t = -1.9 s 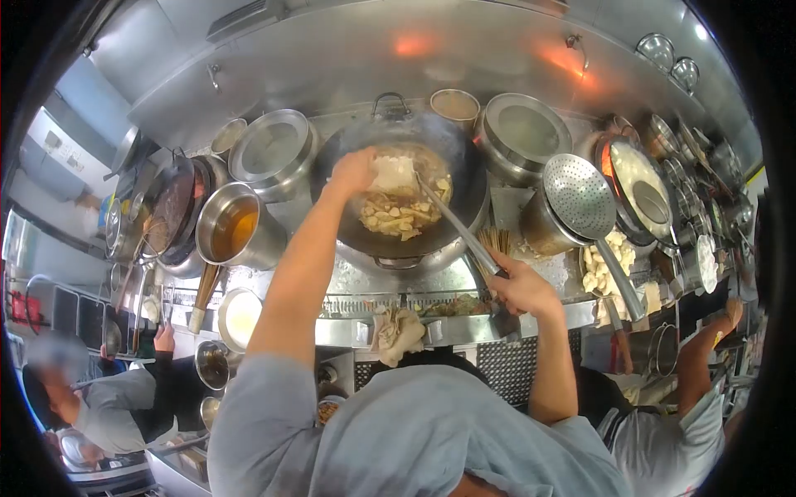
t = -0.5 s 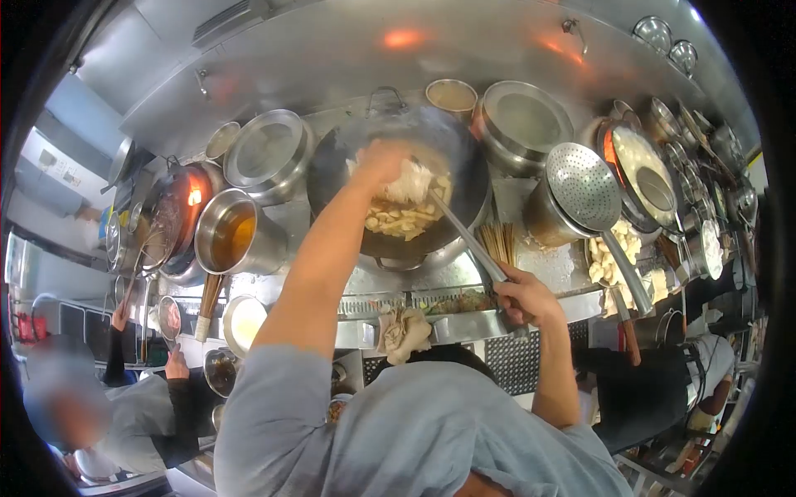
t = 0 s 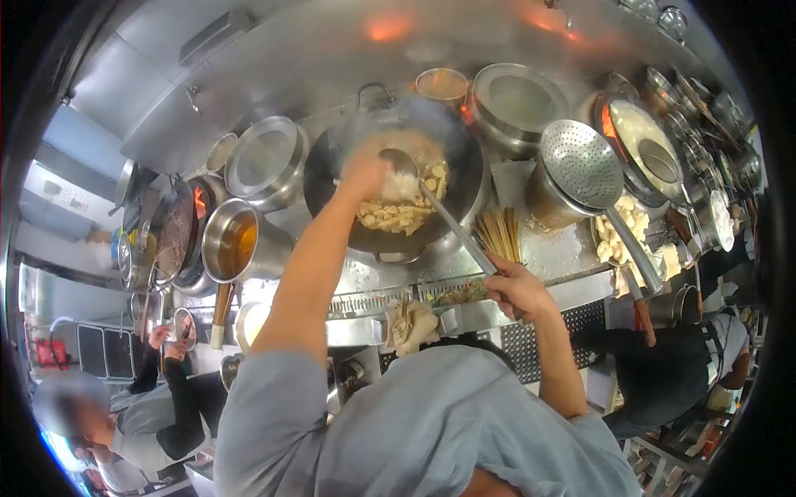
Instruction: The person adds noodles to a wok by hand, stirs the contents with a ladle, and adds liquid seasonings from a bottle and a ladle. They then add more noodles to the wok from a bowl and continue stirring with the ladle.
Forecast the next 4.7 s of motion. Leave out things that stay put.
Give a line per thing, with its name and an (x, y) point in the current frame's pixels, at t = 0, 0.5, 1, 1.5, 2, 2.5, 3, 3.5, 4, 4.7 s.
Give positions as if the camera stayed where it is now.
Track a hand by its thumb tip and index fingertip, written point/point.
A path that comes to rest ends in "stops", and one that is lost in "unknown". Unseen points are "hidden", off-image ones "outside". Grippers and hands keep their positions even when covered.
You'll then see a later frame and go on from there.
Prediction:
long-handled steel ladle: (448, 217) (464, 219) (465, 232) (471, 209) (443, 195) (432, 203) stops
clump of flat white noodles: (397, 185) (400, 211) (396, 177) (401, 171) (399, 189) stops
pink cloth: hidden hidden hidden hidden hidden (360, 458) (360, 458) (360, 458) (373, 465) (361, 489)
left hand: (373, 177)/(387, 166) (373, 223)/(390, 210) (380, 172)/(386, 156) (391, 158)/(394, 136) (316, 130)/(320, 117) (442, 450)/(441, 442) (487, 480)/(499, 472) outside outside (367, 457)/(366, 455)
right hand: (489, 282)/(485, 258) (499, 307)/(503, 270) (499, 305)/(497, 274) (495, 307)/(501, 268) (476, 270)/(474, 232) (436, 264)/(448, 256) (454, 375)/(438, 374) (380, 436)/(372, 427) (388, 455)/(387, 448) (391, 488)/(384, 479)

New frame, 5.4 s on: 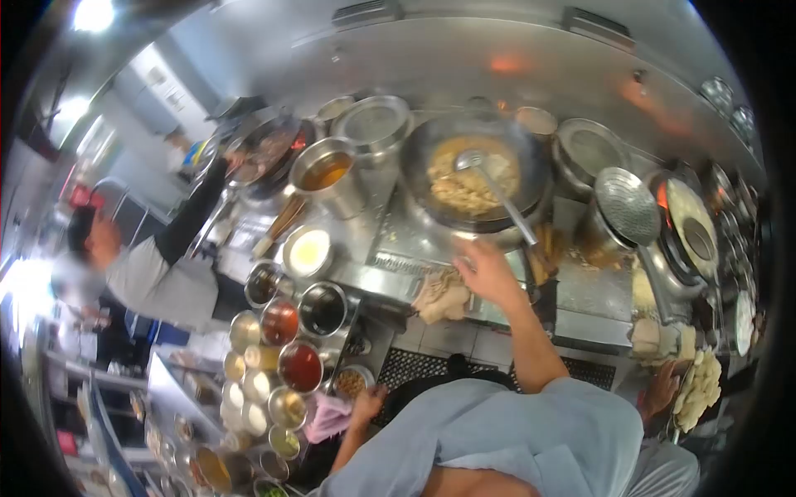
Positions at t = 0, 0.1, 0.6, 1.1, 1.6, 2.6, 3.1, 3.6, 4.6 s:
long-handled steel ladle: (500, 196) (500, 196) (487, 219) (488, 218) (487, 212) (515, 188) (484, 185) (514, 235) (492, 214)
clump of flat white noodles: (498, 168) (498, 168) (498, 168) hidden hidden hidden (452, 172) (455, 153) (465, 166)
left hand: (385, 390)/(381, 391) (391, 338)/(391, 341) (472, 223)/(468, 220) (467, 224)/(460, 222) (467, 223)/(460, 220) (126, 423)/(208, 488) (448, 238)/(448, 231) (463, 219)/(460, 215) (465, 222)/(461, 219)
right hand: (460, 263)/(461, 241) (502, 238)/(512, 203) (500, 260)/(508, 236) (507, 261)/(504, 241) (493, 254)/(498, 239) (515, 236)/(517, 224) (504, 229)/(507, 204) (539, 301)/(543, 272) (505, 261)/(505, 237)

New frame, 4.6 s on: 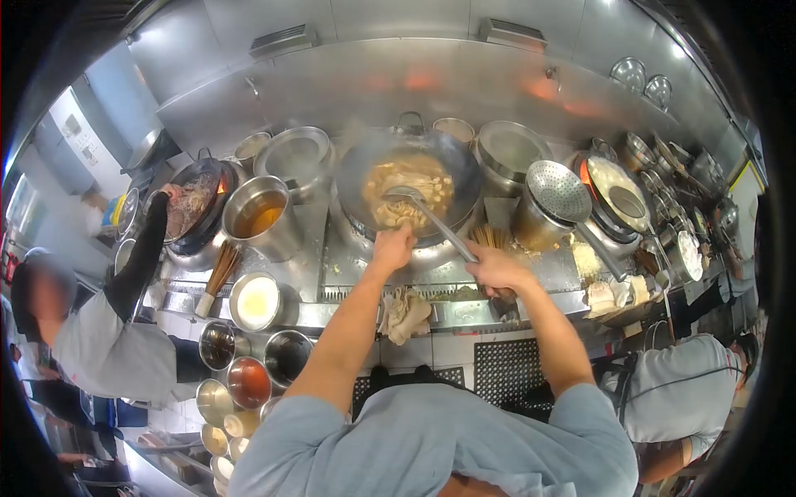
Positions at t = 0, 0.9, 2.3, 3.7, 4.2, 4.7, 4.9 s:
long-handled steel ladle: (442, 227) (446, 240) (435, 235) (443, 236) (458, 240) (458, 203) (452, 211)
right hand: (472, 268)/(464, 246) (475, 265)/(469, 250) (452, 280)/(452, 261) (467, 283)/(462, 263) (488, 298)/(481, 275) (475, 245)/(474, 222) (464, 258)/(463, 235)

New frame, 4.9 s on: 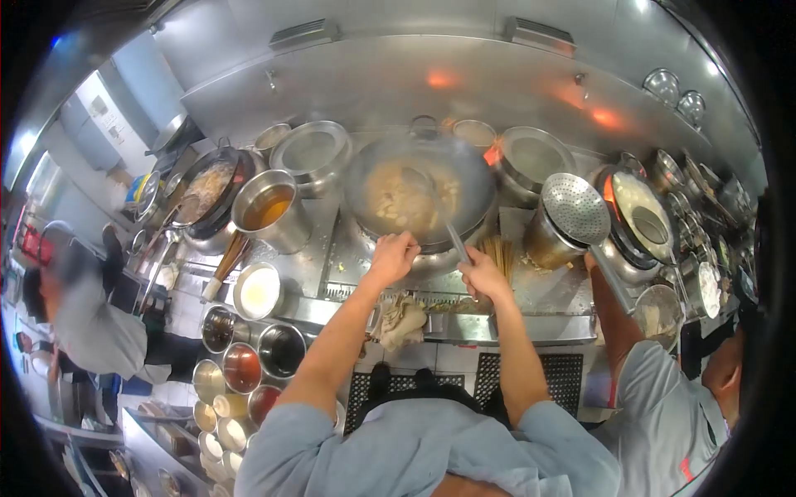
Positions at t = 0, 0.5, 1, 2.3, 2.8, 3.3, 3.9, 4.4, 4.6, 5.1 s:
long-handled steel ladle: (448, 224) (339, 299) (330, 326) (358, 330) stops
left hand: (418, 250)/(412, 245) (360, 439)/(356, 437) (329, 449)/(330, 445) (402, 234)/(402, 232) (403, 238)/(398, 236) (402, 236)/(400, 233) (404, 233)/(400, 231) (409, 233)/(405, 230) (411, 238)/(406, 237) (417, 249)/(414, 244)
right hand: (459, 273)/(464, 248) (370, 365)/(358, 356) (350, 348)/(343, 359) (464, 356)/(463, 354) stops

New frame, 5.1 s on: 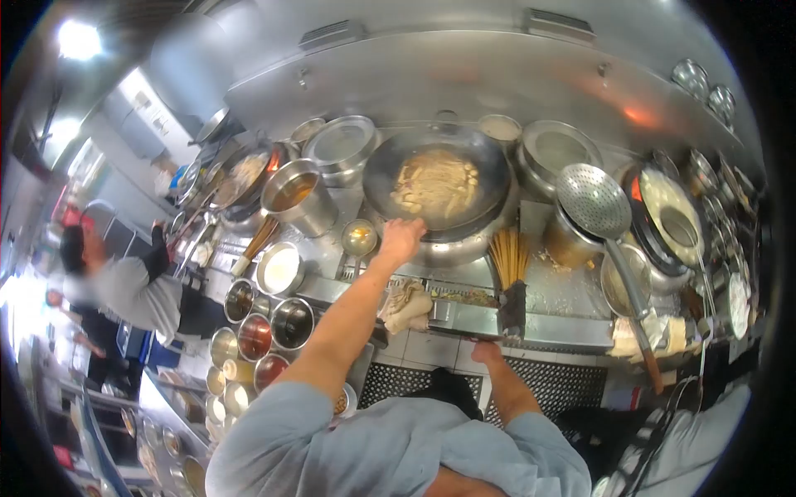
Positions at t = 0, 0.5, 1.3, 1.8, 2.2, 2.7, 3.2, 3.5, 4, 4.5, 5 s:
small steel bowl: hidden outside outside outside outside (313, 426) (340, 206) (392, 154) (411, 139) (393, 118) (308, 318)
thick yellow noodles: hidden outside outside outside outside (320, 423) (344, 211) (405, 157) (436, 186) stops
left hand: (422, 233)/(421, 229) (387, 430)/(388, 425) outside outside outside (327, 453)/(328, 438) (325, 236)/(330, 227) (384, 159)/(380, 158) (409, 146)/(404, 138) (394, 138)/(389, 129) (322, 338)/(339, 332)
right hand: (476, 353)/(476, 347) (426, 383)/(432, 379) (350, 460)/(356, 454) (352, 472)/(355, 465) (369, 447)/(373, 444) (461, 389)/(464, 391) (501, 389)/(502, 387) (489, 432)/(492, 432) (452, 459)/(451, 461) (481, 446)/(479, 446) (510, 401)/(510, 405)

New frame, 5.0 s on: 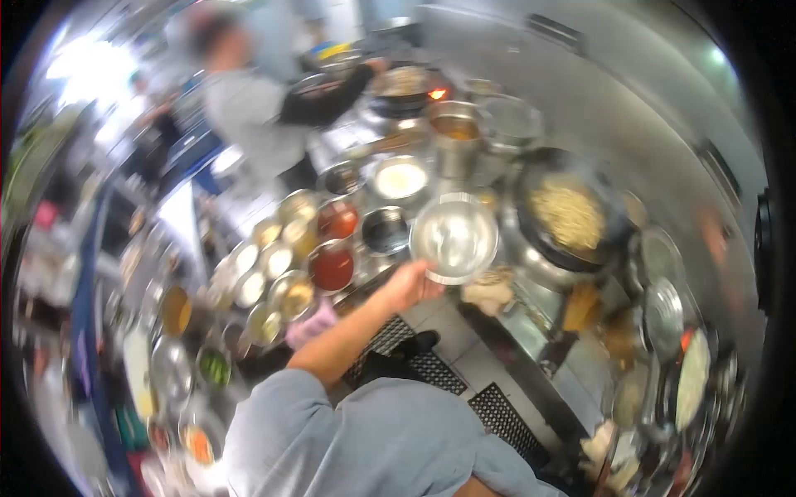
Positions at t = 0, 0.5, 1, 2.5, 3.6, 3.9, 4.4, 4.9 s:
long-handled steel ladle: (449, 247) (449, 247) hidden (572, 247) (556, 230) (562, 239) (580, 230) (593, 234)
small steel bowl: (454, 239) (249, 468) outside hidden hidden hidden hidden hidden
thick yellow noodles: (568, 214) (568, 214) (568, 214) (583, 202) (585, 195) (585, 195) (586, 195) (576, 192)
left hand: (431, 262)/(443, 267) (272, 463)/(277, 453) (278, 419)/(293, 407) (436, 321)/(434, 311) (420, 302)/(417, 297) (414, 305)/(413, 299) stops
right hand: (492, 421)/(489, 425) (462, 382)/(464, 388) (469, 405)/(470, 412) (568, 305)/(572, 297) (551, 256)/(545, 253) (574, 260)/(562, 249) (584, 252)/(576, 242) (585, 260)/(580, 256)

